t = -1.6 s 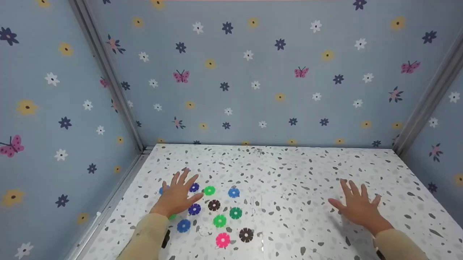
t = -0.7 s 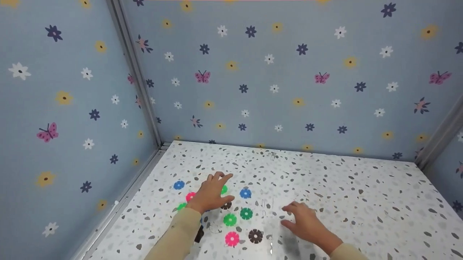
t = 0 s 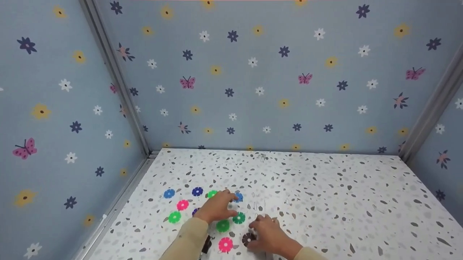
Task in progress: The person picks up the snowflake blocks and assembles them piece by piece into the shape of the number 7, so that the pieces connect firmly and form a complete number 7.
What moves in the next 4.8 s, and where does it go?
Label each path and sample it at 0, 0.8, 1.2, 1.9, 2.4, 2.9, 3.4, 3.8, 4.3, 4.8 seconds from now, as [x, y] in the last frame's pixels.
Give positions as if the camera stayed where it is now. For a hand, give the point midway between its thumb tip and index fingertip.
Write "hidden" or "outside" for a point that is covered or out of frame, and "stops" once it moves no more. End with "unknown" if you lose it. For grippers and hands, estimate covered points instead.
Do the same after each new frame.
brown snowflake block: [249, 239] [253, 242] [262, 230] [274, 218] [277, 216] [275, 215] [274, 216] [273, 217] [275, 218] [277, 219]
dark green snowflake block: [239, 217] [239, 217] [239, 217] [240, 216] [242, 214] [252, 214] [260, 215] [264, 216] [267, 217] [270, 219]
left hand: [233, 203] [236, 207] [237, 212] [235, 214] [238, 210] [247, 210] [254, 213] [257, 214] [259, 215] [263, 216]
right hand: [243, 235] [249, 236] [259, 226] [270, 215] [273, 212] [271, 210] [270, 210] [268, 211] [270, 212] [273, 213]

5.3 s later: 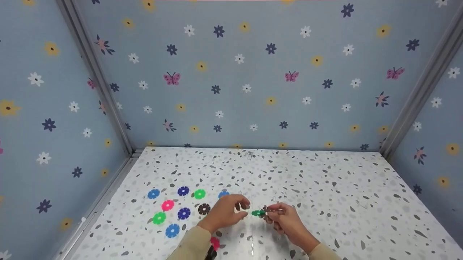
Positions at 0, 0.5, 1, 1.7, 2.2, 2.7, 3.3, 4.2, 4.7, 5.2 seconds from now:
light blue snowflake block: [224, 194] [224, 194] [225, 195] [228, 198] [237, 202] [244, 211] [246, 212] [251, 212] stops
left hand: [243, 205] [222, 191] [221, 192] [224, 191] [232, 196] [239, 204] [241, 205] [246, 205] [243, 202] [221, 194]

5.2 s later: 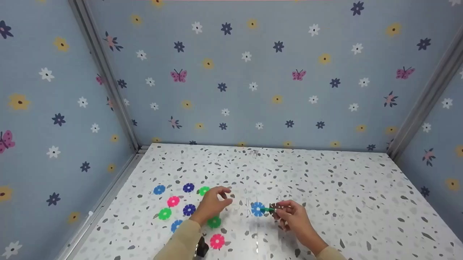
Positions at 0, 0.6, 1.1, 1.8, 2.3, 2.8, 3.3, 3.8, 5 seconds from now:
light green snowflake block: [204, 191] [204, 191] [205, 189] [205, 190] [207, 191] [212, 192] [224, 197] [236, 206] [247, 215]
left hand: [226, 191] [206, 186] [200, 186] [202, 187] [202, 185] [205, 188] [215, 195] [228, 203] [240, 211]

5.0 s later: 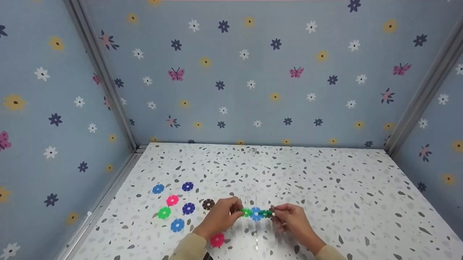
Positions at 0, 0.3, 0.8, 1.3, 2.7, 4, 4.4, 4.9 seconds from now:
light blue snowflake block: [256, 214] [257, 214] [259, 213] [260, 210] [263, 205] [264, 209] stops
light green snowflake block: [247, 212] [249, 213] [252, 212] [250, 208] [255, 202] [255, 207] stops
dark blue snowflake block: [187, 186] [187, 186] [187, 186] [187, 186] [187, 186] [191, 187] [198, 190] [220, 197]
left hand: [239, 209] [242, 210] [244, 209] [234, 204] [202, 192] [185, 183] [194, 184] [214, 190]
right hand: [268, 207] [269, 208] [271, 207] [272, 203] [277, 204] stops

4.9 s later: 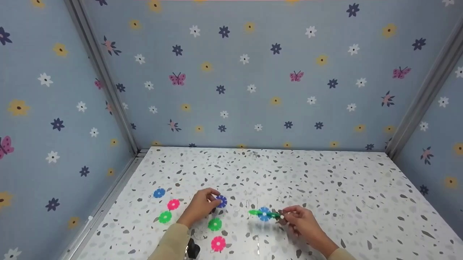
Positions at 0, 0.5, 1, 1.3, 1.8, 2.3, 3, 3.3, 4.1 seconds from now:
brown snowflake block: [281, 217] [282, 217] [281, 218] [281, 218] [281, 221] [283, 222] [283, 229] [279, 237] [282, 233]
dark green snowflake block: [273, 215] [274, 216] [274, 216] [273, 218] [273, 219] [274, 221] [274, 225] [272, 232] [276, 226]
light blue snowflake block: [264, 214] [265, 215] [264, 216] [264, 217] [265, 218] [265, 219] [266, 221] [264, 225] [269, 217]
dark blue snowflake block: [221, 201] [238, 212] [243, 213] [244, 214] [246, 214] [248, 216] [249, 214] [249, 214] [257, 203]
left hand: [216, 194] [233, 204] [237, 206] [238, 207] [239, 207] [242, 210] [243, 206] [243, 205] [208, 197]
right hand: [278, 209] [279, 210] [278, 210] [278, 212] [278, 215] [279, 216] [276, 221] [274, 231] [277, 227]

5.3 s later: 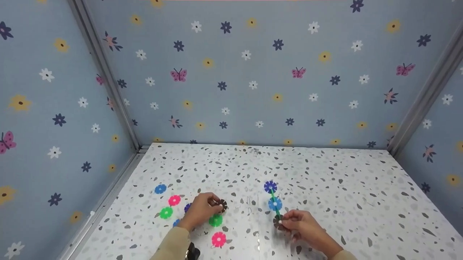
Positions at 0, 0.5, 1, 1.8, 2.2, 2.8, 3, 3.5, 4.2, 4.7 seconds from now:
brown snowflake block: [221, 206] [244, 215] [257, 223] [265, 226] [267, 227] [269, 222] stops
light green snowflake block: [216, 220] [216, 220] [216, 220] [216, 220] [216, 220] [216, 220] [216, 220] [216, 220] [227, 215] [247, 218]
left hand: [217, 202] [240, 211] [251, 220] [259, 224] [262, 223] [244, 215] [230, 211] [213, 216] [224, 208] [242, 212]

